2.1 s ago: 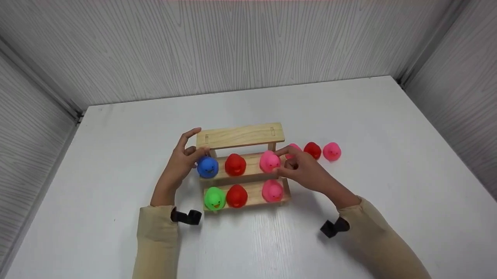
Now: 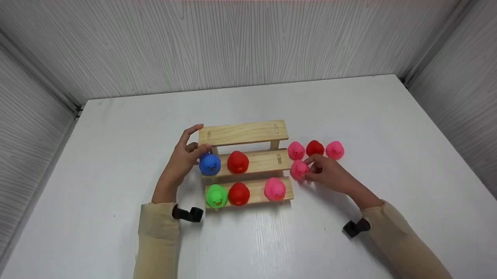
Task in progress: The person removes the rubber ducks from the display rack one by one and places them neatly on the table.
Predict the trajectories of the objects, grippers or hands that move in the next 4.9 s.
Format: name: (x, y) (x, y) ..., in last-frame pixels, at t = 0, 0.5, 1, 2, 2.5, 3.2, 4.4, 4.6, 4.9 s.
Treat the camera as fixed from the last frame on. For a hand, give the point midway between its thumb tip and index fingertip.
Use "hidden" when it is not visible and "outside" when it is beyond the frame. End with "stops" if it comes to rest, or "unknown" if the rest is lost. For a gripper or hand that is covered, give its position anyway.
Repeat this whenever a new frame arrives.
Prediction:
right hand: (300, 168) (300, 169) (300, 169) (299, 157) (287, 154) (256, 153) (237, 160) stops

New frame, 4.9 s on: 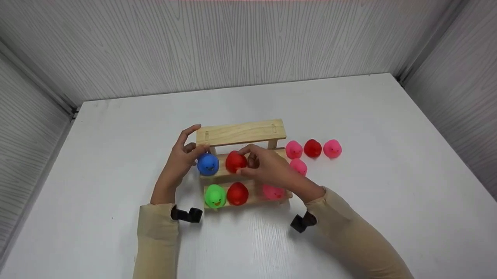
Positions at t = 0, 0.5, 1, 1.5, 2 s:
red rubber duck: (236, 162) (243, 159) (264, 156) (292, 147) (315, 147)
right hand: (235, 161) (243, 159) (265, 155) (293, 147) (316, 146)

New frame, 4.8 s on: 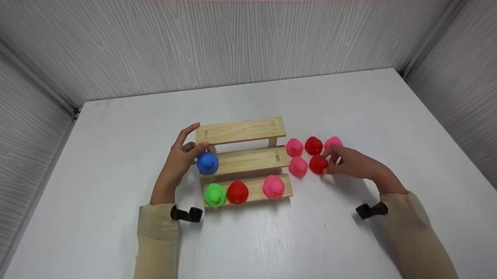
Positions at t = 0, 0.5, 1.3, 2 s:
right hand: (320, 162) (322, 158) (319, 146) (303, 147)

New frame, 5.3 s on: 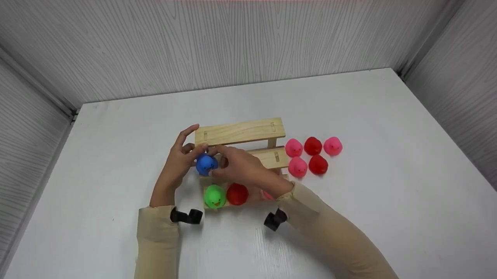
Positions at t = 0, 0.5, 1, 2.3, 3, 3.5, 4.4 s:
blue rubber duck: (207, 164) (213, 163) (229, 160) (309, 143) (340, 140) (342, 145) (339, 157)
right hand: (207, 162) (212, 161) (230, 159) (310, 143) (341, 139) (343, 143) (339, 156)

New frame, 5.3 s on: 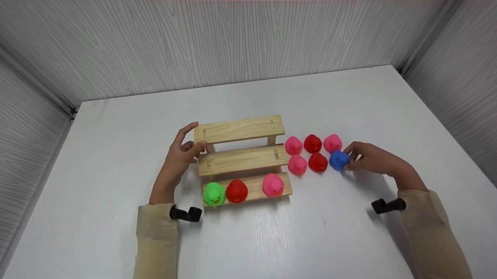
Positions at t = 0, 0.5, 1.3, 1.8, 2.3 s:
right hand: (340, 158) (340, 159) (341, 156) (337, 157) (328, 158)

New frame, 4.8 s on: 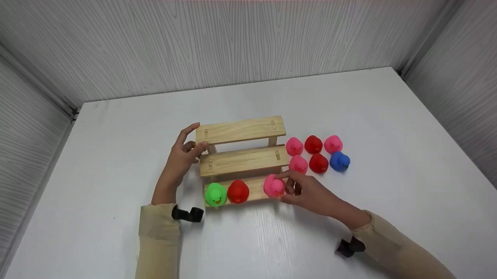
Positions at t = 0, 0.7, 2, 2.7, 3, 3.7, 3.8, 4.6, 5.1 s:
pink rubber duck: (274, 186) (277, 186) (305, 177) (309, 178) (308, 181) (303, 185) stops
right hand: (274, 186) (277, 187) (305, 180) (310, 180) (310, 183) (304, 188) (304, 188) (306, 184) (296, 180)

